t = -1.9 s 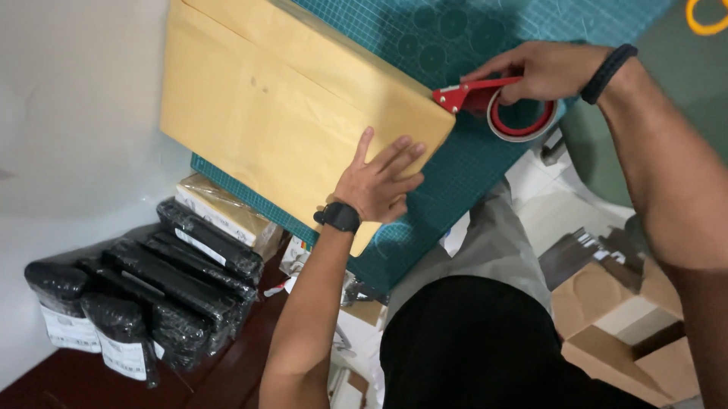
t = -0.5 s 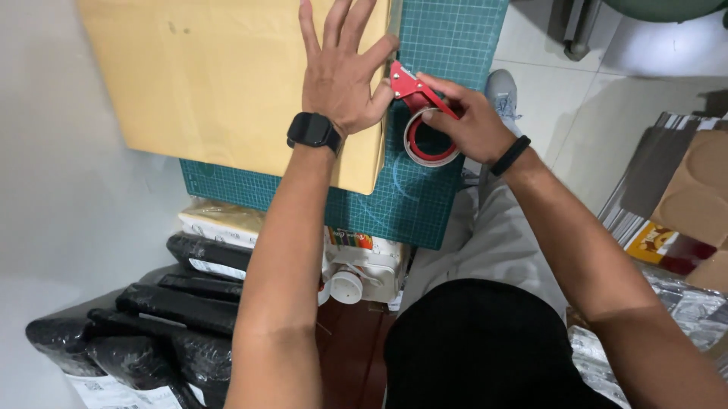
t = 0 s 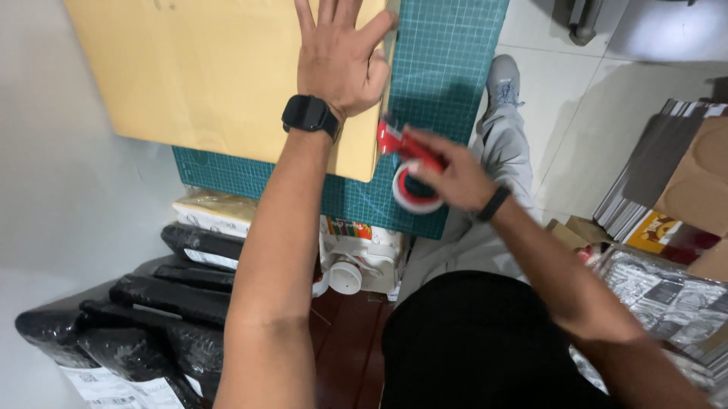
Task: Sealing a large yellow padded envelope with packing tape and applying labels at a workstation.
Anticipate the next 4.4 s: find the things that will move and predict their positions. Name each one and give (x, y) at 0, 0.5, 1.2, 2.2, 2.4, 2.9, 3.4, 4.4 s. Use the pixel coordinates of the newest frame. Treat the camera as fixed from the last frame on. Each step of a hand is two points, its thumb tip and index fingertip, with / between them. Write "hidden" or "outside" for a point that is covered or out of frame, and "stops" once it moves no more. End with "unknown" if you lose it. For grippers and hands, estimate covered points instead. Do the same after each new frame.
red tape dispenser: (411, 159) (388, 219) (363, 216) outside outside (493, 109) (595, 49) outside
packing tape roll with white core: (419, 186) (399, 240) (381, 236) (409, 23) outside (479, 88) (481, 45) outside
left hand: (375, 61)/(383, 26) (379, 54)/(386, 20) (374, 59)/(389, 25) (367, 50)/outside (365, 51)/outside (403, 32)/outside outside outside
right hand: (411, 167)/(406, 125) (391, 225)/(383, 192) (364, 224)/(347, 195) outside outside (482, 139)/(511, 81) (581, 83)/(600, 30) outside

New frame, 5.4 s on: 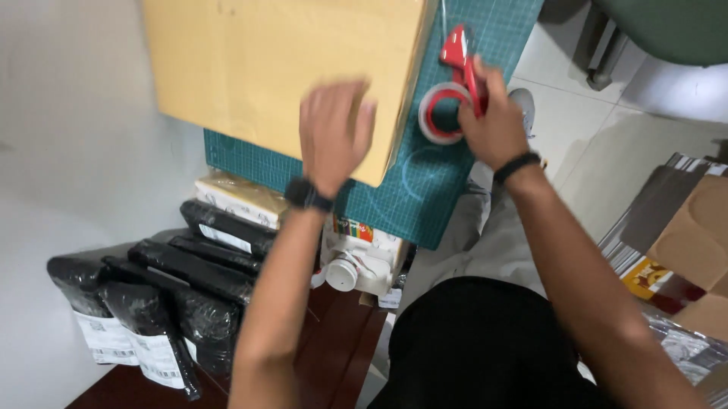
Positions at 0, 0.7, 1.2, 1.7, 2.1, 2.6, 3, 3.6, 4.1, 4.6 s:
red tape dispenser: (457, 82) (388, 209) (379, 223) (392, 208) (405, 263) (508, 268) (455, 327) (384, 325) (473, 243) (528, 245)
packing tape roll with white core: (446, 114) (381, 225) (365, 237) (395, 226) (420, 281) hidden hidden hidden hidden hidden
left hand: (370, 103)/(368, 85) (373, 143)/(374, 106) (374, 142)/(375, 104) (378, 150)/(374, 106) (386, 175)/(398, 152) (431, 256)/(441, 203) (409, 293)/(417, 268) (378, 258)/(383, 256) (305, 200)/(307, 196) (319, 219)/(315, 211)
right hand: (465, 103)/(475, 62) (395, 227)/(403, 196) (371, 244)/(384, 207) (407, 218)/(393, 188) (413, 271)/(393, 241) (512, 299)/(508, 250) (495, 367)/(465, 314) (416, 344)/(376, 295) (489, 269)/(454, 230) (545, 280)/(523, 230)

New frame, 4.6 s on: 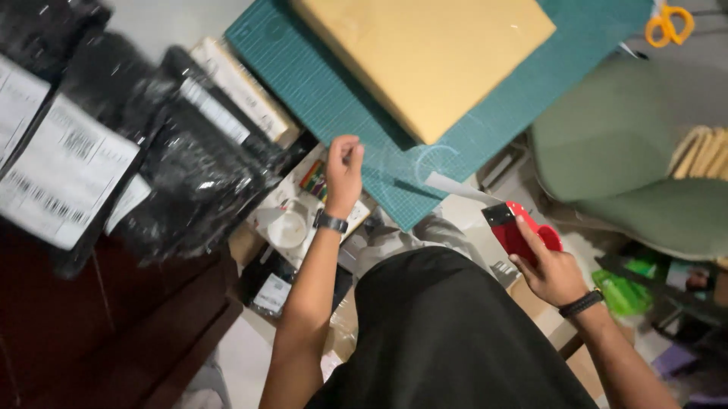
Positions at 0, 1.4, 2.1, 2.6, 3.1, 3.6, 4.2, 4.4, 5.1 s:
red tape dispenser: (516, 231) outside (696, 179) (633, 90) outside (572, 8) stops
packing tape roll with white core: hidden outside (724, 216) (638, 107) (665, 61) (606, 3) outside outside outside
left hand: (360, 146)/(356, 140) (605, 193)/(609, 186) (703, 198)/(674, 207) (613, 92)/(593, 108) (664, 27)/(632, 52) (609, 28)/outside (727, 44)/outside outside outside
right hand: (515, 260)/(519, 218) outside outside (670, 100)/(673, 35) (572, 27)/outside (698, 58)/(675, 81) outside outside outside

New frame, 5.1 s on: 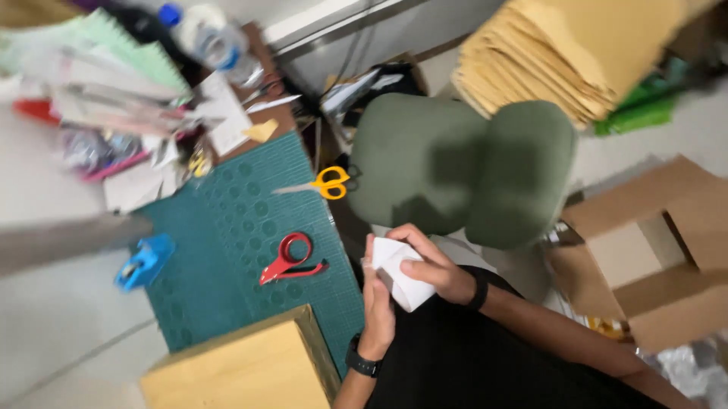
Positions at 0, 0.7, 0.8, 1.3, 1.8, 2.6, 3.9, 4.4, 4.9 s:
packing tape roll with white core: (403, 274) (474, 383) (497, 388) (703, 397) (712, 384) (658, 288) (660, 189) (501, 162) hidden
green swivel chair: (455, 168) (455, 168) (455, 168) (455, 168) (455, 168) (455, 168) (457, 260) (440, 270) (423, 280)
left hand: (374, 279)/(367, 238) (449, 356)/(447, 356) (454, 360)/(458, 373) (702, 381)/(711, 353) (725, 368)/(713, 351) (637, 284)/(647, 275) (481, 360)/(480, 366) unknown
right hand: (401, 264)/(387, 246) (500, 408)/(492, 379) outside/(528, 392) outside/(709, 361) outside/(706, 349) (656, 278)/(638, 269) (663, 191)/(653, 168) (509, 165)/(503, 161) (489, 139)/(492, 138)

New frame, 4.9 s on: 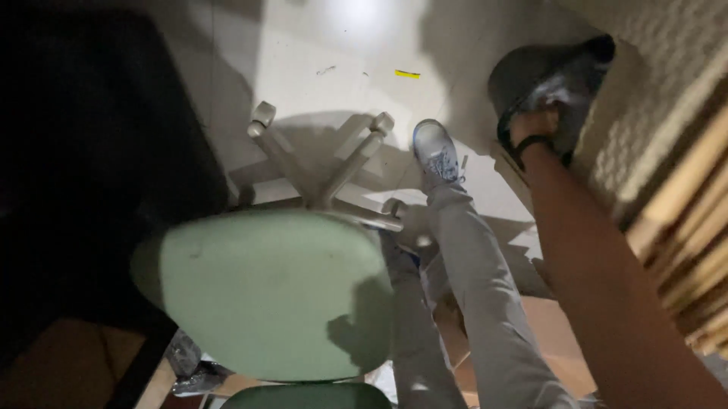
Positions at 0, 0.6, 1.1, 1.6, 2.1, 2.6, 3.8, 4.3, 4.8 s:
left hand: (347, 382)/(350, 358) (381, 284)/(445, 242) (409, 246)/(435, 227) (321, 244)/(295, 221) (320, 251)/(305, 225) (323, 249)/(308, 224) (329, 250)/(319, 223) (331, 248)/(320, 223) (334, 244)/(323, 218)
right hand: (525, 102)/(527, 101) (465, 228)/(453, 215) (455, 224)/(451, 227) (520, 156)/(516, 162) (510, 169)/(509, 174) (530, 147)/(526, 154) (595, 158)/(600, 151) (580, 137)/(597, 136) (566, 152)/(582, 139)

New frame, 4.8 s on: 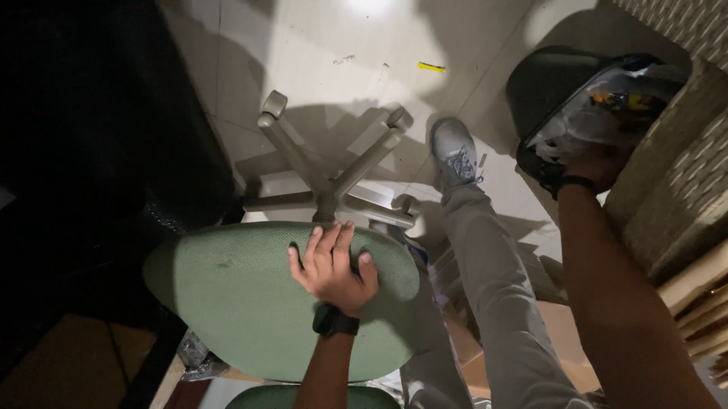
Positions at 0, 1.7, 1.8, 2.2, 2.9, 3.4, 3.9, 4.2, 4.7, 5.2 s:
green swivel chair: (281, 303) (281, 303) (281, 303) (281, 303) (319, 320) (316, 391) outside outside hidden hidden
smartphone: hidden hidden outside (429, 69) hidden hidden hidden hidden hidden hidden
right hand: (586, 156)/(602, 143) outside outside (419, 113)/(452, 76) unknown

